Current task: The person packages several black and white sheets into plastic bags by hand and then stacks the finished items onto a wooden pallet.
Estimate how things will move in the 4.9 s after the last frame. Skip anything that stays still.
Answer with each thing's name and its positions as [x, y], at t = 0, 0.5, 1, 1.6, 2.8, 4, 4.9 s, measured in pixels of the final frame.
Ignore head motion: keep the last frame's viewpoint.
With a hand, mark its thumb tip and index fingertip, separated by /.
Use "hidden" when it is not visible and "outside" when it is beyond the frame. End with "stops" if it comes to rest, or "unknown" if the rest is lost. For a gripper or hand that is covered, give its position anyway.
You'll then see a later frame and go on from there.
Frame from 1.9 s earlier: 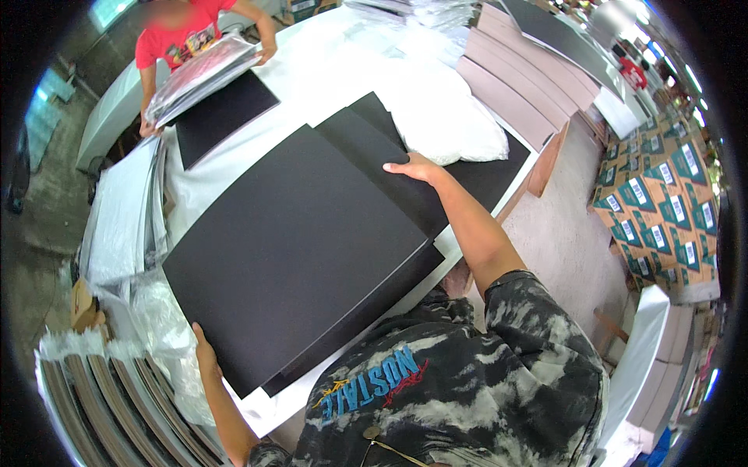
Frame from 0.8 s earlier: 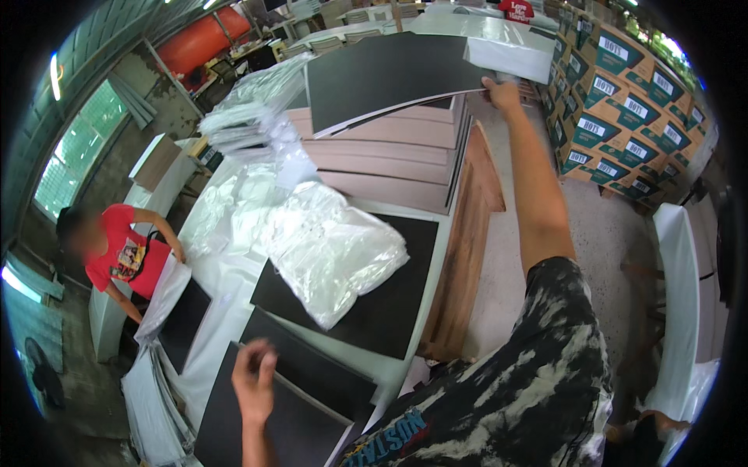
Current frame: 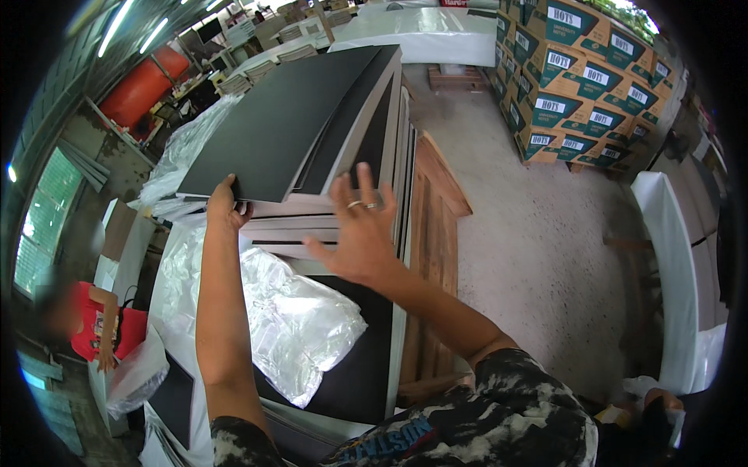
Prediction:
thick stack of black sheets: [298, 120] [282, 134] [282, 356] outside outside outside outside
left hand: [229, 173]/[234, 180] [230, 199]/[236, 209] [208, 454]/[223, 451] outside unknown
right hand: [309, 238]/[339, 180] [367, 206]/[346, 203] [352, 209]/[331, 247] [242, 436]/[225, 410] outside outside outside

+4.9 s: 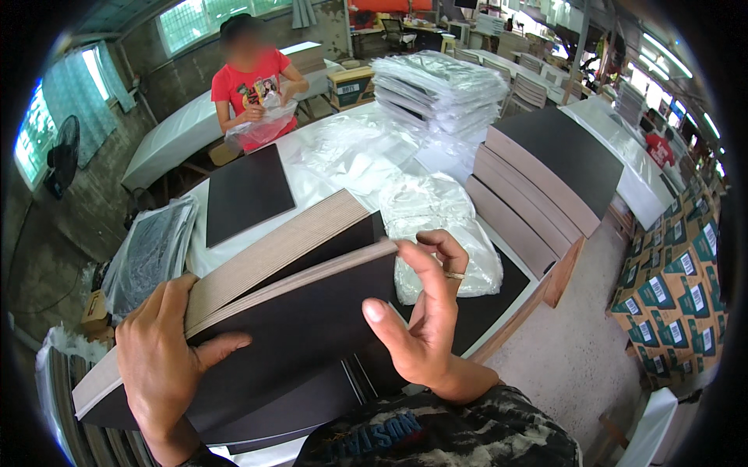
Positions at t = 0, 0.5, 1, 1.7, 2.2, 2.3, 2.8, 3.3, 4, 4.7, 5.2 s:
left hand: [247, 343]/[185, 286] [252, 351]/[188, 289] [253, 354]/[187, 290] [254, 354]/[185, 289] [249, 348]/[188, 290] [248, 349]/[187, 290] [253, 354]/[187, 291] stops
right hand: [363, 306]/[396, 242] [350, 313]/[392, 214] [351, 327]/[391, 227] [354, 311]/[398, 238] [367, 278]/[400, 214] [365, 273]/[394, 203] [368, 289]/[385, 213] [368, 292]/[387, 217] [358, 267]/[389, 198] [357, 280]/[379, 213] [359, 281]/[383, 217]

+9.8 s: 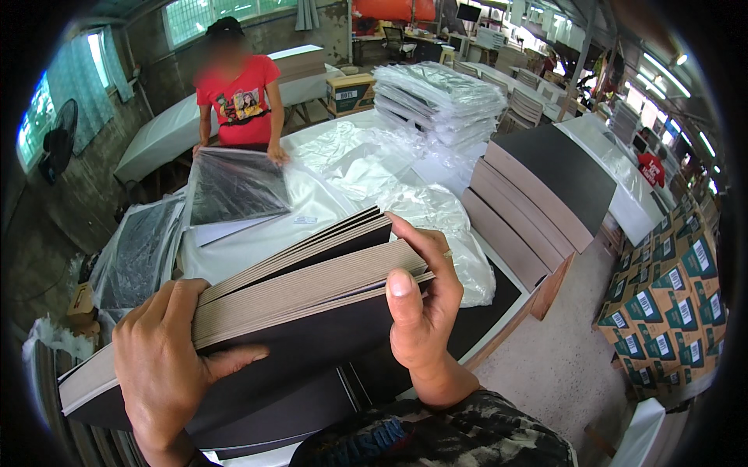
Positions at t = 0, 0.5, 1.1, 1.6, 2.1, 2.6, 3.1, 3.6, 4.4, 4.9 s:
thick stack of black sheets: [269, 327] [269, 325] [251, 343] [237, 326] [248, 338] [279, 332] [280, 322] [272, 323] [272, 336] [290, 349]
left hand: [263, 354]/[193, 295] [268, 356]/[197, 262] [222, 412]/[175, 300] [204, 359]/[166, 282] [226, 354]/[151, 318] [216, 246]/[183, 254] [225, 241]/[198, 254] [206, 270]/[173, 280] [216, 233]/[202, 239] [258, 259]/[243, 270]
right hand: [379, 276]/[397, 217] [367, 268]/[367, 230] [383, 305]/[356, 252] [365, 274]/[345, 232] [390, 300]/[364, 253] [382, 273]/[365, 266] [339, 206]/[331, 210] [321, 263]/[321, 263] unknown

